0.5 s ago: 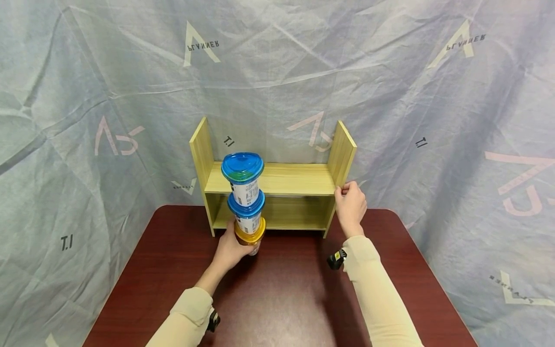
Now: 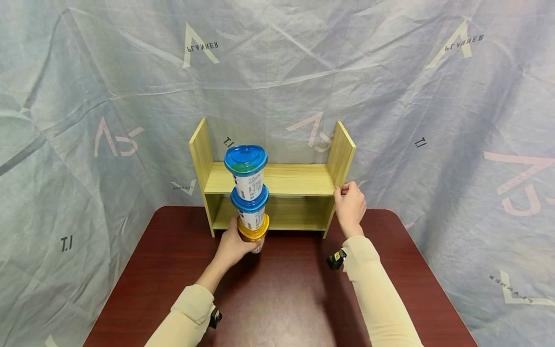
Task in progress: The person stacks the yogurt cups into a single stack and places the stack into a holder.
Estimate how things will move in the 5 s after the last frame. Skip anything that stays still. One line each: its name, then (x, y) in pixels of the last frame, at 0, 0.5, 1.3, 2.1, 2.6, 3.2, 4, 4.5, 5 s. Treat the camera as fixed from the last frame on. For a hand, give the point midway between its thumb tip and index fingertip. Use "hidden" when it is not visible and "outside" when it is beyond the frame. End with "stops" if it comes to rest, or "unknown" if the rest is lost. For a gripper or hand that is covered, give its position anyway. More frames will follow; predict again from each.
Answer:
stack of three yogurt cups: (251, 200) (253, 193) (254, 185) (258, 174) (261, 165) (265, 157) (265, 149) (265, 145) (266, 141)
left hand: (262, 226) (265, 219) (267, 213) (271, 203) (274, 196) (277, 189) (279, 181) (278, 179) (279, 176)

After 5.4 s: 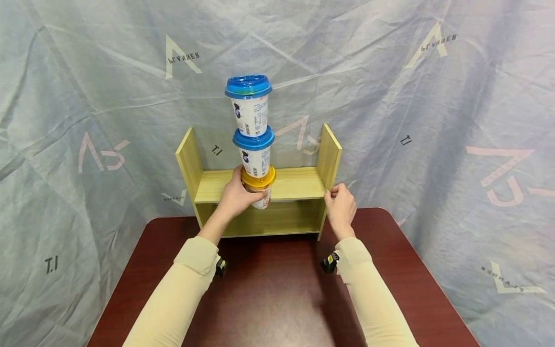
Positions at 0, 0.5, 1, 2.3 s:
left hand: (267, 178) (266, 175) (267, 172) (266, 167)

